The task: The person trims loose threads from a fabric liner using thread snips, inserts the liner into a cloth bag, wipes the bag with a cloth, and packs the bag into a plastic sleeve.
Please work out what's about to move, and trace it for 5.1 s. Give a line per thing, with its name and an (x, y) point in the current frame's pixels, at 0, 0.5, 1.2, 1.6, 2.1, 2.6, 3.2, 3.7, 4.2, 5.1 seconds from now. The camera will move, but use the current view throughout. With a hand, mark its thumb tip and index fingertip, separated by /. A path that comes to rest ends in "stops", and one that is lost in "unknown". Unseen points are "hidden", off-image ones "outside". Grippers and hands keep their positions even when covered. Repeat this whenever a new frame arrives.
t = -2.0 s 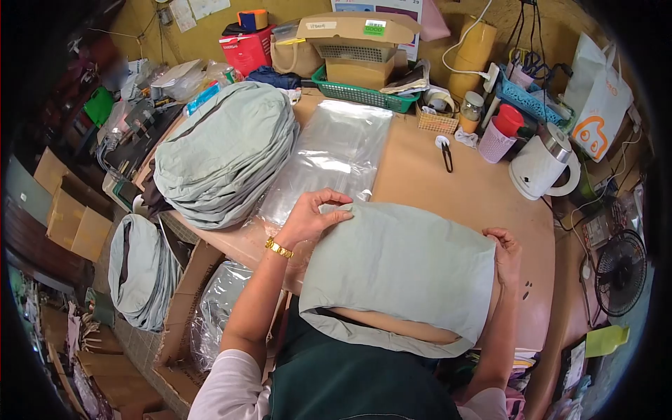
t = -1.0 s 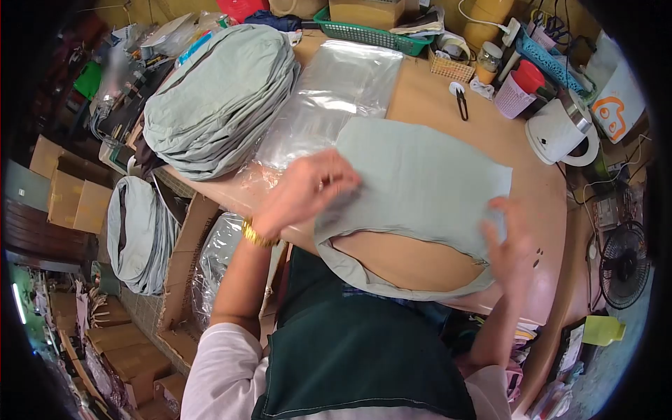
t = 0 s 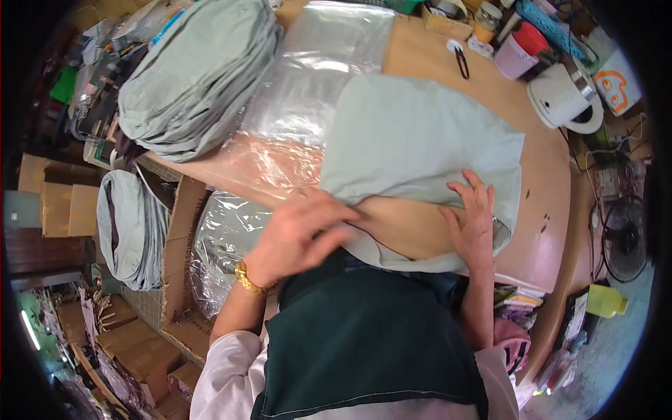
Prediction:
pale green cloth shoulder bag: (420, 147) (427, 149) (443, 123) (449, 109) (453, 124) (443, 115) (440, 121) (437, 123) (437, 121) (447, 124)
left hand: (349, 241)/(353, 214) (355, 212)/(343, 202) (364, 206)/(360, 197) (352, 159)/(370, 163) (381, 191)/(393, 189) (367, 172)/(379, 164) (404, 192)/(413, 194) (399, 210)/(403, 221) (375, 184)/(407, 176) (424, 217)/(427, 211)
right hand: (447, 209)/(457, 185) (474, 229)/(475, 232) (445, 178)/(453, 183) (436, 220)/(444, 225) (396, 189)/(410, 185) (442, 202)/(452, 209) (443, 199)/(449, 201) (438, 189)/(439, 195) (452, 205)/(460, 209) (469, 196)/(478, 200)

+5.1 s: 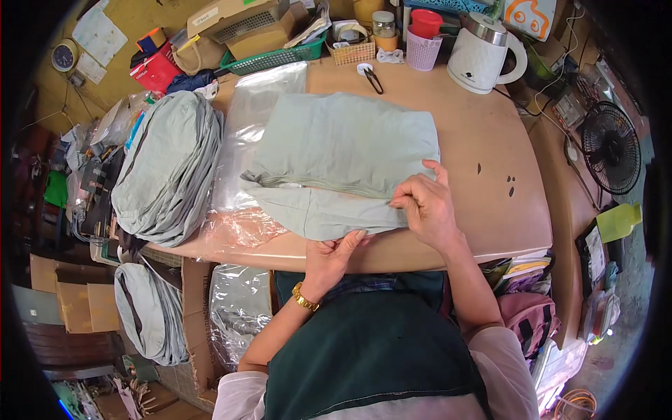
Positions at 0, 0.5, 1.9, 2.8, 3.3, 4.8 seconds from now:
pale green cloth shoulder bag: (344, 149) (338, 146) (349, 142) (369, 141) (384, 142) (391, 196)
left hand: (358, 232)/(363, 226) (349, 221)/(359, 218) (371, 208)/(379, 217) (322, 287)/(331, 294) (443, 199)/(422, 199) (317, 144)/(316, 140)
right hand: (390, 198)/(398, 198) (395, 194)/(396, 188) (404, 175)/(407, 174) (469, 195)/(478, 187) (455, 196)/(436, 195) (463, 157)/(463, 157)

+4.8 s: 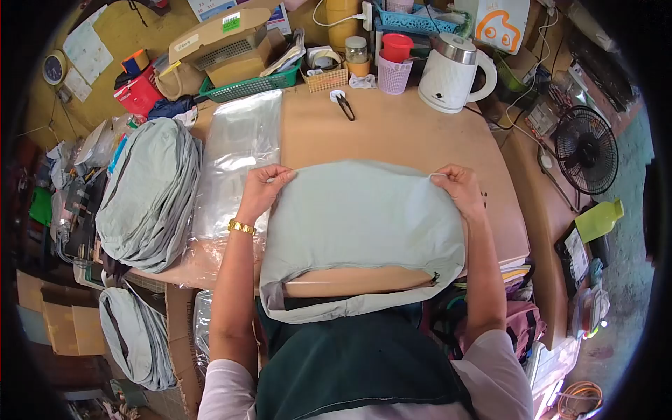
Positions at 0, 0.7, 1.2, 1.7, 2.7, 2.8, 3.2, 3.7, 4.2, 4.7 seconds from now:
pale green cloth shoulder bag: (363, 220) (344, 47) (349, 204) (341, 205) (343, 223) (336, 227) (333, 222) (385, 232) (386, 225) (368, 225)
left hand: (291, 174)/(289, 169) (167, 137)/(163, 140) (274, 248)/(264, 226) (272, 244)/(272, 230) (259, 220)/(259, 218) (248, 220)/(244, 215) (414, 220)/(407, 207) (374, 232)/(368, 218) (306, 272)/(314, 275) (303, 256)/(303, 259)
right hand: (432, 178)/(432, 178) (550, 88)/(537, 86) (451, 226)/(455, 219) (429, 222)/(430, 213) (429, 195)/(429, 195) (438, 196)/(438, 196) (415, 258)/(420, 250) (444, 223)/(452, 219) (308, 215)/(318, 206) (299, 194)/(317, 197)

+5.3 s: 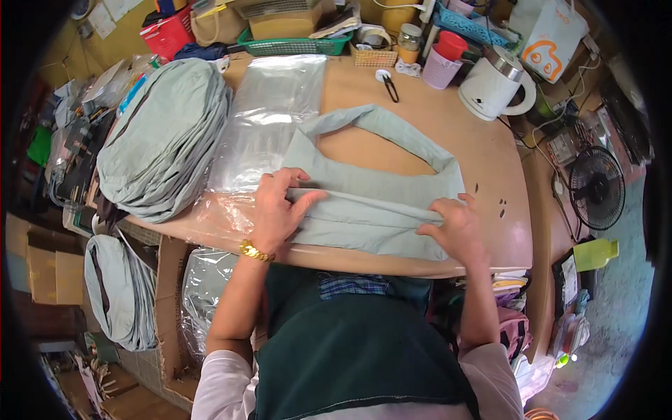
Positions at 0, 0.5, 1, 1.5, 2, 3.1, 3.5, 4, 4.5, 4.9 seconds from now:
pale green cloth shoulder bag: (368, 205) (386, 199) (376, 196) (386, 187) (393, 193) (394, 197) (397, 199) (391, 196) (382, 216) (387, 212)
left hand: (319, 200)/(303, 178) (313, 200)/(315, 190) (461, 210)/(458, 199) (476, 191)/(467, 185) (478, 197)/(475, 188) (310, 226)/(312, 221) (386, 233)/(384, 182) (366, 206)/(353, 168) (355, 231)/(339, 193) (395, 227)/(394, 193)
right hand: (416, 233)/(430, 208) (479, 200)/(490, 205) (447, 244)/(460, 248) (450, 224)/(466, 225) (460, 236)/(470, 236) (460, 241)/(461, 241) (425, 207)/(441, 182) (413, 212)/(428, 179) (406, 228)/(424, 194) (418, 203)/(422, 184)

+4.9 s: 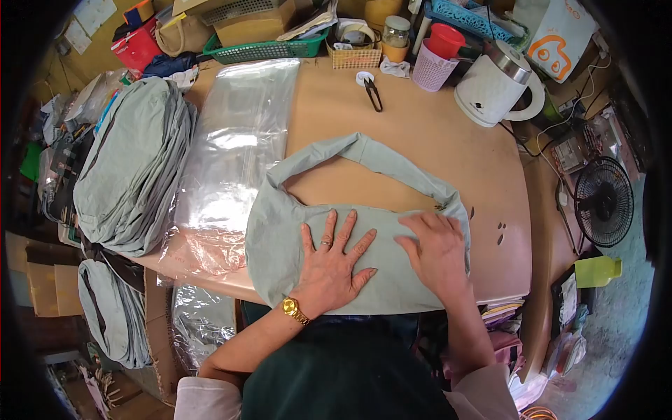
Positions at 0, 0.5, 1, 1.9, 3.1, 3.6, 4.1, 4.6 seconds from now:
pale green cloth shoulder bag: (362, 254) (357, 250) (364, 253) (376, 257) (364, 271) (346, 267) (336, 264) (353, 251)
left hand: (371, 270)/(372, 231) (371, 271)/(371, 231) (371, 271)/(371, 231) (399, 321)/(424, 294) (362, 308)/(364, 264) (355, 302)/(359, 263) (356, 302)/(349, 254) (330, 313)/(340, 265)
right hand: (398, 246)/(404, 222) (386, 191)/(386, 194) (450, 260)/(471, 230) (471, 286)/(470, 279) (383, 255)/(383, 222) (293, 282)/(287, 265) (355, 275)/(356, 237) (383, 264)/(395, 226)

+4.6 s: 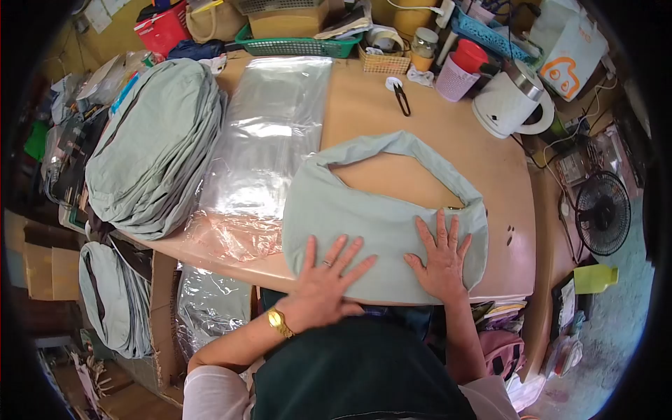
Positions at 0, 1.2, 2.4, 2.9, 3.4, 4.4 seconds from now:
pale green cloth shoulder bag: (384, 241) hidden hidden (362, 245) (360, 247) hidden
black thread snips: (402, 100) (407, 99) (421, 105) stops
small white wiping cloth: (421, 77) (421, 77) (376, 196) (376, 206) (356, 200) (382, 207)
right hand: (408, 257)/(422, 221) (409, 113)/(419, 95) (389, 206)/(385, 205) (387, 217)/(381, 212) (371, 211)/(364, 205) (392, 216)/(387, 214)

